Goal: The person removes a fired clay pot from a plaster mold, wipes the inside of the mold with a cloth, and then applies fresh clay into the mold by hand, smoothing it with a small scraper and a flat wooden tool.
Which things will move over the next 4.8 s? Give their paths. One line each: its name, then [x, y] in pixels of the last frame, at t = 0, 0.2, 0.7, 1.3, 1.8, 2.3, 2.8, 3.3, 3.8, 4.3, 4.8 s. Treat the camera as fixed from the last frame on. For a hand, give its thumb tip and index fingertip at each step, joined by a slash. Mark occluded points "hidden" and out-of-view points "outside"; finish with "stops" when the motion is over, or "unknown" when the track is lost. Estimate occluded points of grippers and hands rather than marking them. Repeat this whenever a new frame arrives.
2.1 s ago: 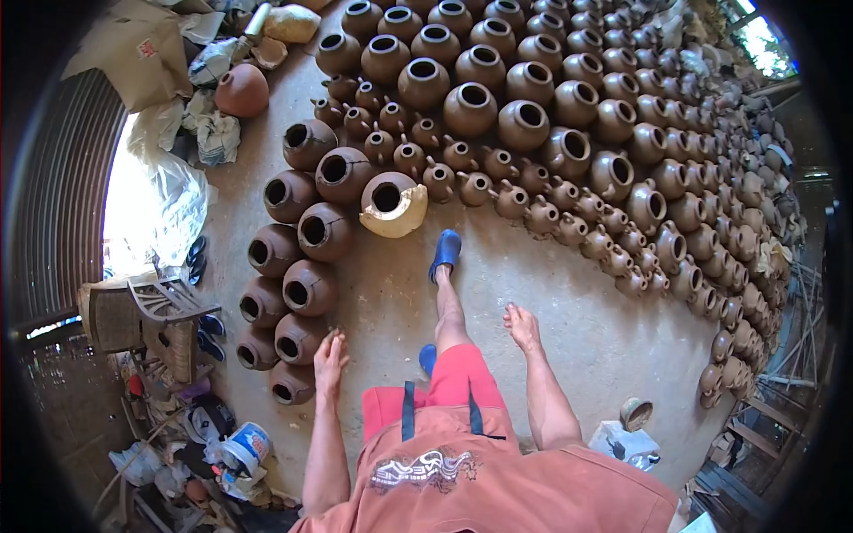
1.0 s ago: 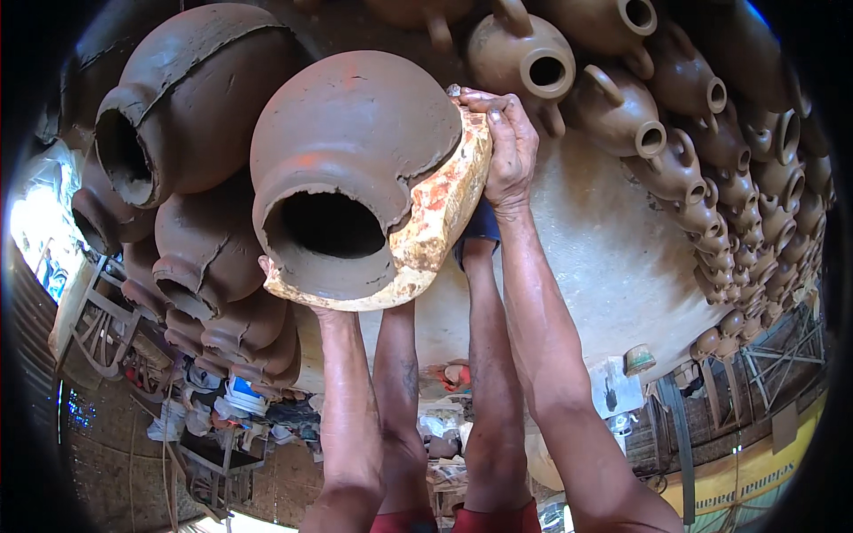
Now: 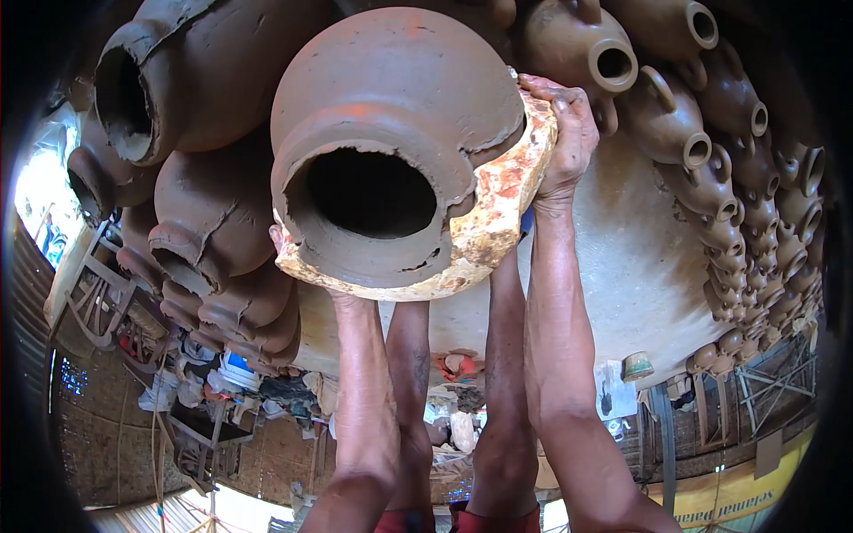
large brown clay pot with rough seams: [391, 140] [384, 144] [374, 164] [395, 151] [371, 151] [382, 146] [395, 132] [413, 129] stops
cream plaster mold half with orange interior: [467, 240] [462, 247] [385, 291] [397, 295] [375, 335] [375, 335] [375, 335] [390, 280] [416, 291] [440, 437] [436, 463]
left hand: [312, 246]/[327, 213] [312, 244]/[327, 212] [291, 243]/[298, 202] [324, 265]/[323, 215] [315, 298]/[296, 257] [361, 271]/[354, 233] [394, 258]/[375, 221] [349, 418]/[336, 390] [480, 422]/[475, 399] [481, 405]/[500, 383] [466, 451]/[445, 441]
right hand: [559, 99]/[536, 86] [557, 107]/[536, 97] [561, 145]/[541, 128] [575, 204]/[559, 193] [597, 188]/[594, 165] [466, 154]/[467, 87] [474, 157]/[469, 88] [451, 328]/[460, 278] [484, 315]/[490, 281] [476, 468]/[475, 458] [443, 484]/[440, 481]

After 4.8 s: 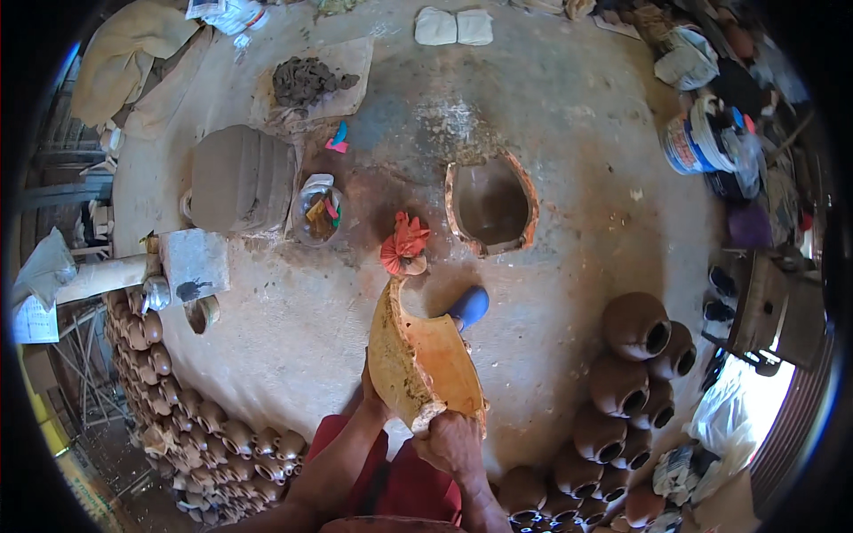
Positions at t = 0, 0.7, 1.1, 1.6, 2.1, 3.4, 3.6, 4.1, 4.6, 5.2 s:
cream plaster mold half with orange interior: [424, 362] [405, 131] [378, 79] [353, 79] [358, 95] [394, 150] [397, 151] [401, 148] [391, 160] [395, 154]
red cloth bundle: [405, 244] [405, 244] [405, 244] [405, 244] [405, 244] [405, 244] [405, 244] [400, 253] [398, 131] [415, 148]
left hand: [367, 343]/[411, 330] [363, 149]/[390, 160] [303, 139]/[315, 148] [357, 88]/[362, 101] [406, 68]/[395, 107] [421, 169]/[417, 186] [423, 168]/[437, 191] [423, 155]/[440, 173] [435, 170]/[428, 178] [449, 171]/[430, 175]
right hand: [423, 432]/[434, 432] [402, 160]/[413, 151] [378, 87]/[391, 87] [352, 85]/[360, 87] [374, 105]/[381, 98] [365, 134]/[358, 137] [365, 208]/[352, 222] [391, 259]/[389, 270] [388, 128]/[385, 134] [403, 144]/[401, 149]

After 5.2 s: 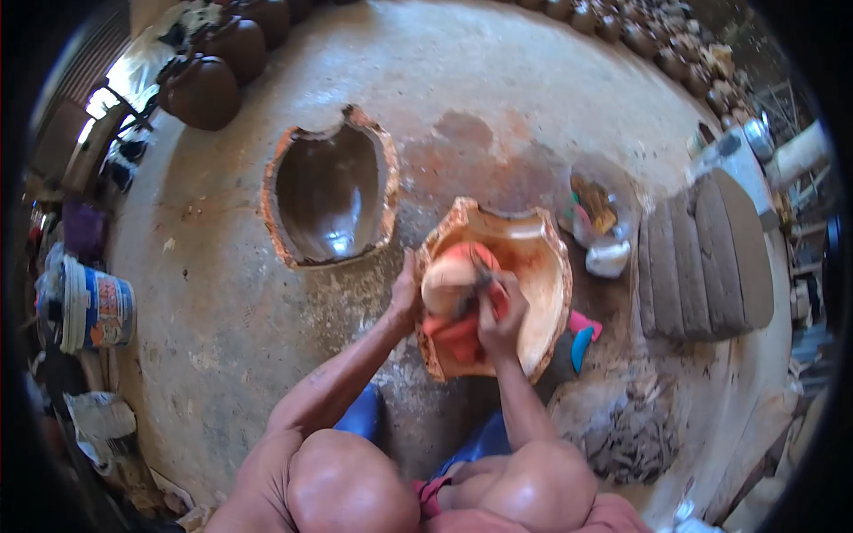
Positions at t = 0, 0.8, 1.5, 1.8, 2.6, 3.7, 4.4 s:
cream plaster mold half with orange interior: [496, 290] [513, 296] [528, 303] [531, 303] [516, 303] [490, 295] [455, 293]
red cloth bundle: [461, 293] [515, 232] [553, 273] [556, 313] [508, 295] [472, 142] [424, 156]
left hand: [405, 251]/[440, 258] [478, 280]/[461, 237] [503, 295]/[482, 244] [499, 298]/[479, 246] [467, 291]/[453, 255] [457, 296]/[447, 251] [346, 374]/[323, 342]
right hand: [481, 289]/[485, 278] [535, 230]/[543, 222] [555, 289]/[560, 285] [557, 325]/[565, 321] [515, 293]/[520, 280] [463, 123]/[471, 105] [584, 319]/[612, 322]

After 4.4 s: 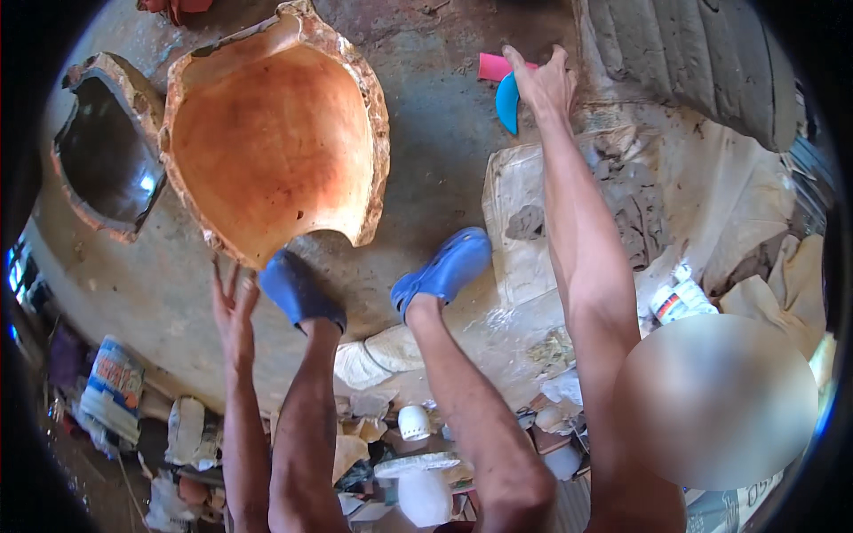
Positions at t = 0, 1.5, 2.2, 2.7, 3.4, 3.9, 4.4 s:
small pink scraper: [498, 67] outside hidden hidden hidden hidden [787, 143]
left hand: [246, 280]/[216, 256] [296, 319]/[283, 290] outside [767, 146]/[709, 116] [743, 180]/[706, 170] [751, 169]/[704, 155] [756, 183]/[709, 166]
right hand: [510, 60]/[557, 58] outside unknown

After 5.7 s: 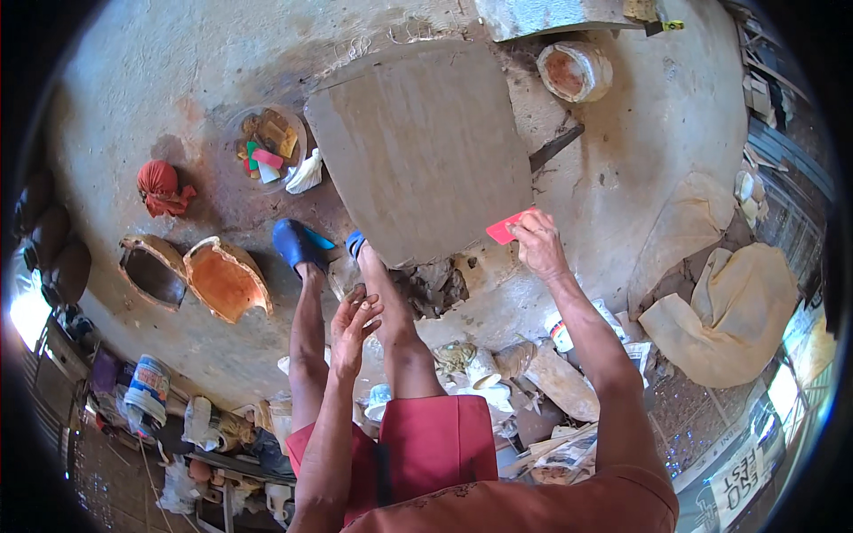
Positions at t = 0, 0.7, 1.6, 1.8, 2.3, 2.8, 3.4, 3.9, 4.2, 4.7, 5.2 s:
small pink scraper: [509, 228] [369, 262] [377, 144] [403, 241] [317, 245] stops
long dark flat wooden tool: [556, 145] [556, 145] [556, 145] [556, 145] [556, 145] [574, 199] [587, 212] [632, 139] [444, 113] [373, 77] [333, 91]
left hand: [365, 303]/[362, 288] [277, 306]/[280, 286] [245, 308]/[248, 290] [261, 312]/[262, 292] [313, 306]/[309, 289] [491, 220]/[476, 188] [588, 144]/[586, 150] [571, 328]/[574, 319] [386, 154]/[381, 61] [268, 151]/[259, 125] [235, 180]/[231, 160]
right hand: [521, 232]/[512, 226] [364, 276]/[363, 277] [364, 153]/[351, 148] [400, 254]/[386, 244] [549, 158]/[558, 168] [557, 228]/[559, 216] [526, 349]/[540, 341] [595, 289]/[600, 277] [610, 209]/[624, 188] [537, 56]/[521, 37] [498, 57]/[464, 37]

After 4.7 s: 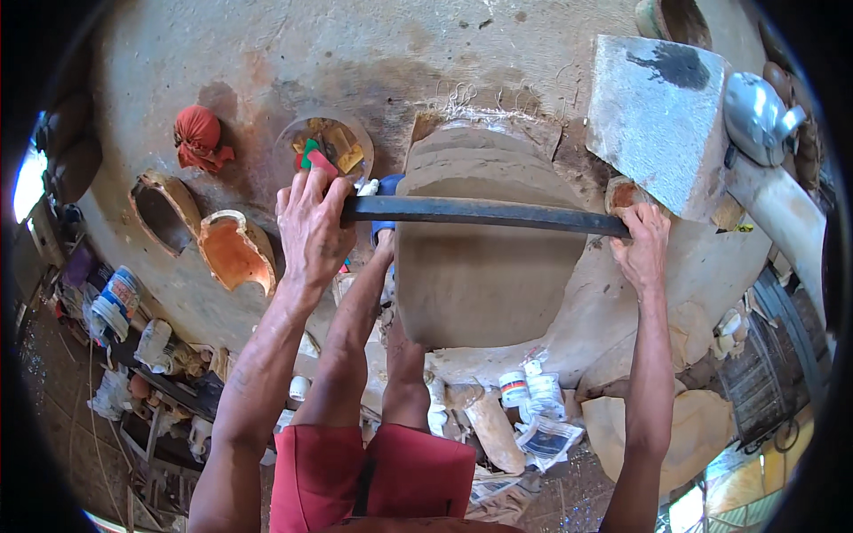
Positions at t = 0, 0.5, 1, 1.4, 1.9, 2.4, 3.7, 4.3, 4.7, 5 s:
long dark flat wooden tool: [482, 212] [438, 203] [426, 203] [455, 207] [482, 214] [482, 213] [468, 325] [455, 340] [449, 349] [439, 362]
left hand: [345, 216]/[345, 190] [297, 222]/[299, 200] [289, 227]/[299, 199] [318, 224]/[328, 197] [347, 216]/[355, 194] [343, 210]/[354, 188] [372, 309]/[379, 302] [370, 320]/[382, 310] [366, 334]/[379, 322] [362, 348]/[375, 331]
right hand: [620, 237]/[619, 214] [589, 222]/[574, 186] [578, 219]/[562, 189] [602, 225]/[588, 200] [612, 239]/[604, 214] [608, 237]/[607, 219] [559, 338]/[561, 324] [531, 357]/[535, 346] [517, 369]/[522, 357] [503, 382]/[507, 371]

